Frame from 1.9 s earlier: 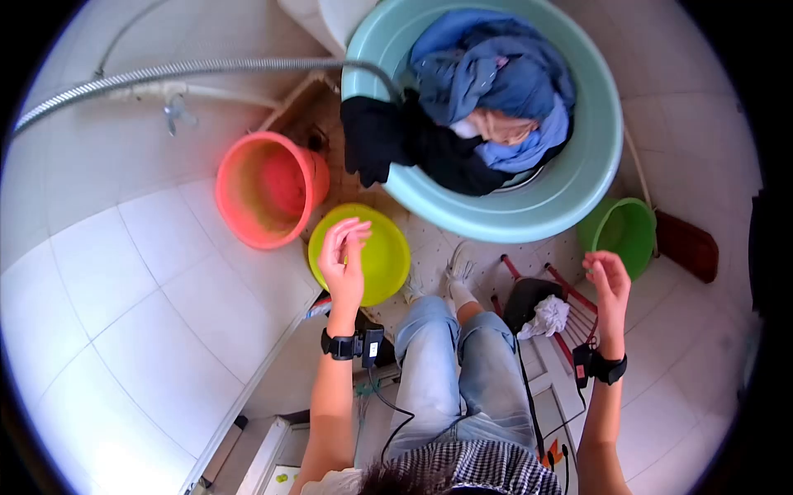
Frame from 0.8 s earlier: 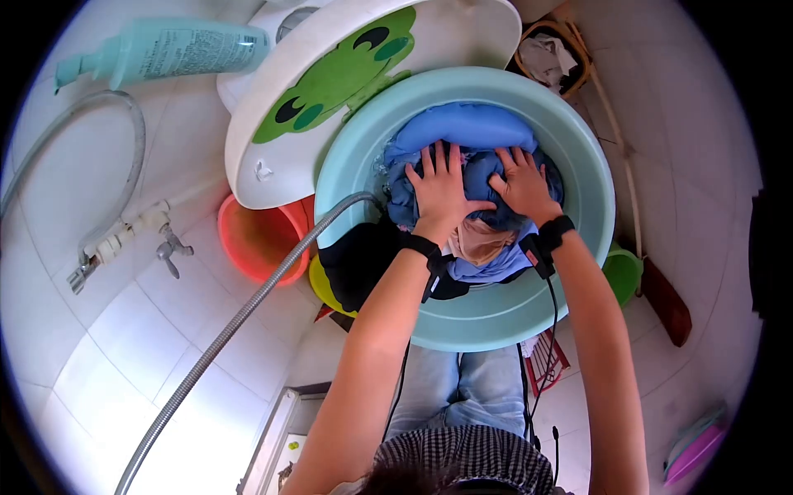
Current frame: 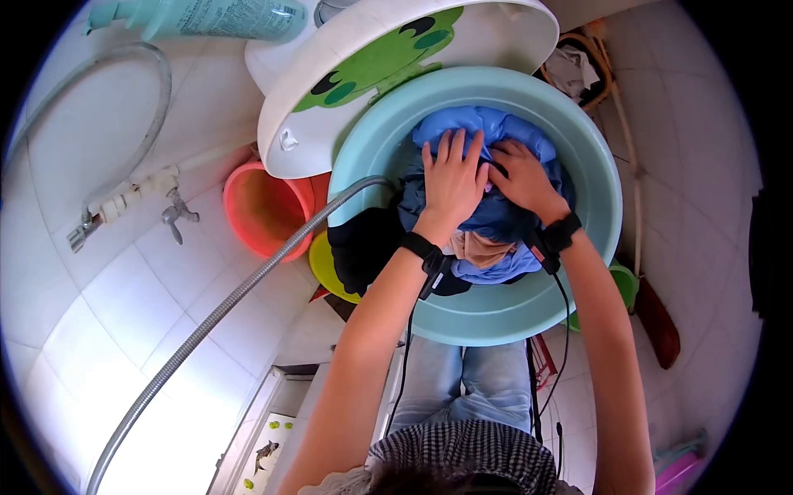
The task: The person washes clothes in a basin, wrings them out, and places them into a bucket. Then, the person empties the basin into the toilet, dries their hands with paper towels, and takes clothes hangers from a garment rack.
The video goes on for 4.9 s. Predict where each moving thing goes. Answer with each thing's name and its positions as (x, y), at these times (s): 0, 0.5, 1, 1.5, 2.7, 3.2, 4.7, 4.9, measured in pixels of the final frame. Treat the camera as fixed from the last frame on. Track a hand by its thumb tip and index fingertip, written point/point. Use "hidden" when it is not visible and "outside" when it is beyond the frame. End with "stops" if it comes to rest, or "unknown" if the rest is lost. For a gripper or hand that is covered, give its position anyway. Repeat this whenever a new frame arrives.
blue denim jeans: (489, 204) (493, 194) (490, 185) (489, 203) (482, 164) (485, 173) (467, 168) (467, 168)
beige ribbed garment: (483, 249) (483, 249) (483, 249) (483, 249) (483, 249) (483, 249) (483, 249) (480, 218)
left hand: (484, 165)/(479, 135) (480, 148)/(472, 136) (474, 147)/(471, 113) (478, 165)/(467, 157) (478, 169)/(457, 139) (484, 158)/(474, 124) (478, 269)/(468, 206) (475, 245)/(468, 191)
right hand: (492, 170)/(490, 152) (488, 152)/(488, 146) (505, 141)/(507, 127) (492, 172)/(489, 160) (491, 173)/(512, 145) (491, 159)/(504, 119) (489, 269)/(507, 208) (504, 219)/(499, 185)

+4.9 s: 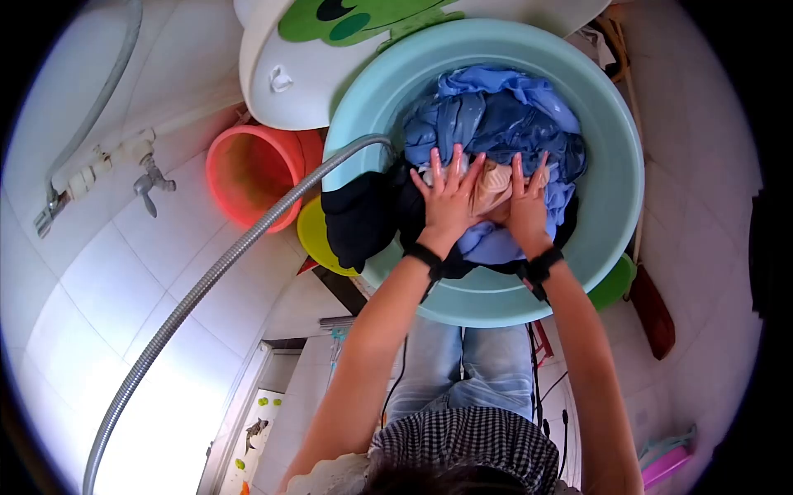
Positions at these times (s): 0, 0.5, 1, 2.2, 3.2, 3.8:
black garment: (374, 217) (374, 217) (389, 223) (433, 224) (418, 209) (412, 202)
left hand: (485, 218)/(482, 158) (368, 233)/(355, 220) (350, 221)/(337, 219) (433, 205)/(416, 166) (458, 224)/(446, 203) (473, 234)/(459, 204)
right hand: (517, 192)/(514, 155) (528, 228)/(536, 174) (512, 225)/(561, 204) (498, 216)/(503, 198) (480, 232)/(501, 201) (556, 211)/(520, 209)

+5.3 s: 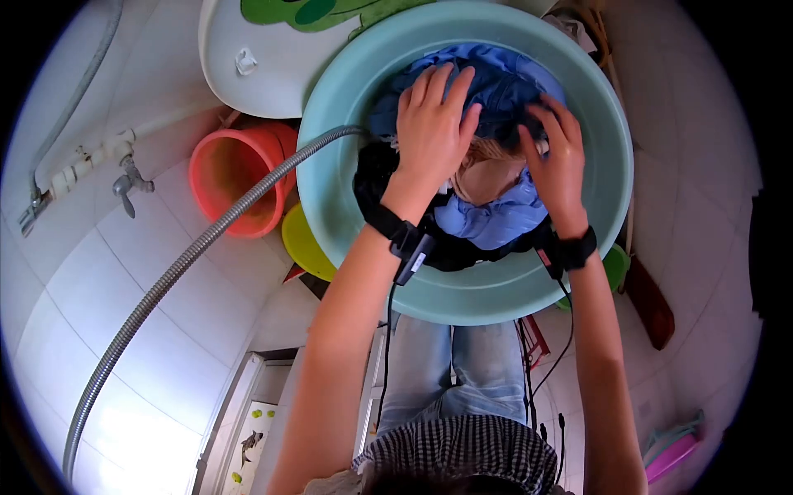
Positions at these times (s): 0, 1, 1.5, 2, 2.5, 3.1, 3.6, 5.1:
blue denim jeans: (489, 105) (482, 122) (472, 111) (453, 125) (507, 182) (498, 178) (506, 191) (487, 234)
left hand: (479, 112)/(470, 74) (486, 119)/(475, 97) (419, 133)/(400, 86) (395, 134)/(409, 131) (451, 319)/(449, 286) (490, 197)/(464, 158) (454, 279)/(465, 257) (478, 271)/(466, 222)
right hand: (525, 132)/(533, 114) (494, 113)/(509, 84) (499, 155)/(520, 111) (533, 159)/(537, 150) (548, 276)/(549, 271) (511, 204)/(517, 186) (539, 251)/(548, 235) (526, 269)/(539, 248)

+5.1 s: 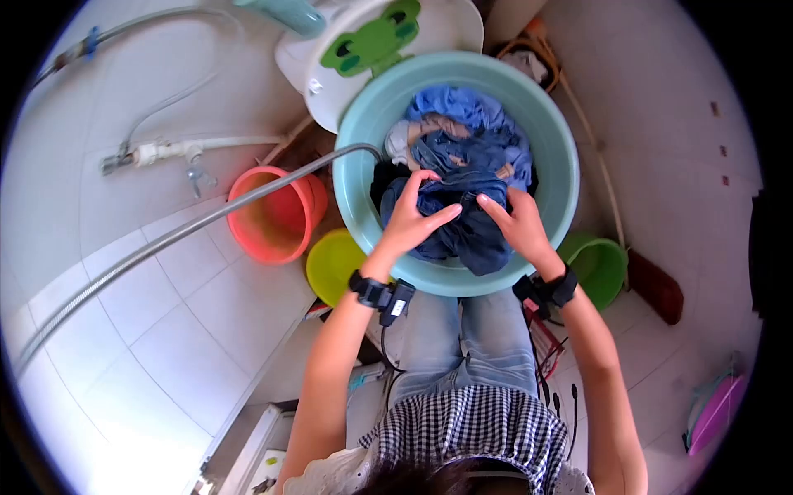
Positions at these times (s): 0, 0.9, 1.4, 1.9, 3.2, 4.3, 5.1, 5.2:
blue denim jeans: (461, 204) (434, 311) (461, 248) outside (450, 215) (434, 180) (437, 165) (439, 164)
left hand: (449, 211)/(436, 180) (319, 252)/(316, 230) (334, 209)/(355, 198) unknown
right hand: (483, 207)/(492, 197) (705, 264)/(721, 270) (607, 198)/(623, 149) unknown

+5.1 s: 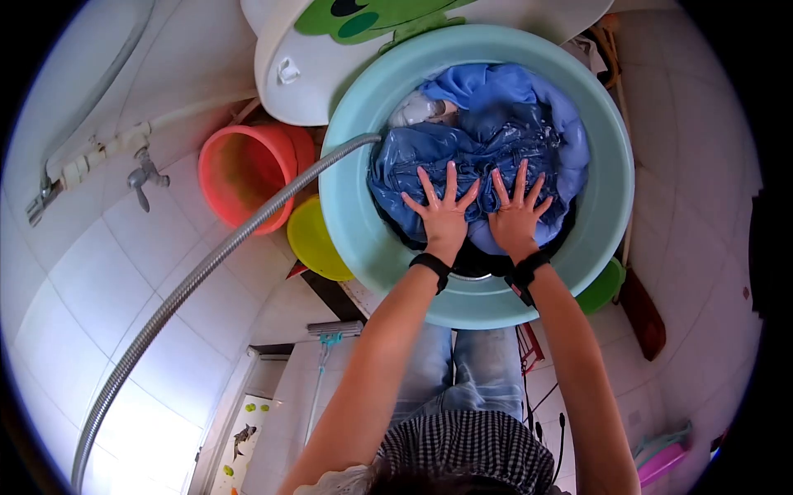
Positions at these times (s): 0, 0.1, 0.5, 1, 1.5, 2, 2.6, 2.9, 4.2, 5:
blue denim jeans: (465, 161) (466, 158) (465, 158) (463, 163) (465, 156) (462, 158) (473, 162) (505, 229) hidden (486, 179)
left hand: (456, 209)/(474, 180) (460, 198)/(475, 173) (462, 199)/(476, 172) (470, 202)/(479, 138) (469, 182)/(478, 127) (467, 207)/(475, 147) (451, 203)/(458, 167) (383, 214)/(390, 192) unknown
right hand: (493, 212)/(492, 170) (491, 199)/(491, 159) (499, 197)/(495, 161) (497, 191)/(492, 128) (489, 176)/(491, 120) (491, 189)/(480, 131) (543, 186)/(542, 151) (625, 240)/(623, 222) unknown

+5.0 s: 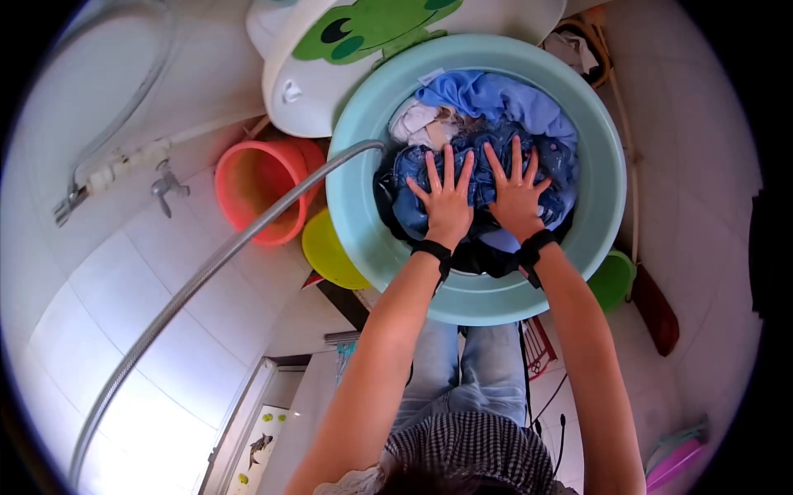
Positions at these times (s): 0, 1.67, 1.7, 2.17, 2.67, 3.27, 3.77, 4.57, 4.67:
blue denim jeans: (481, 179) hidden hidden hidden hidden (494, 228) (460, 193) (460, 186) (457, 209)

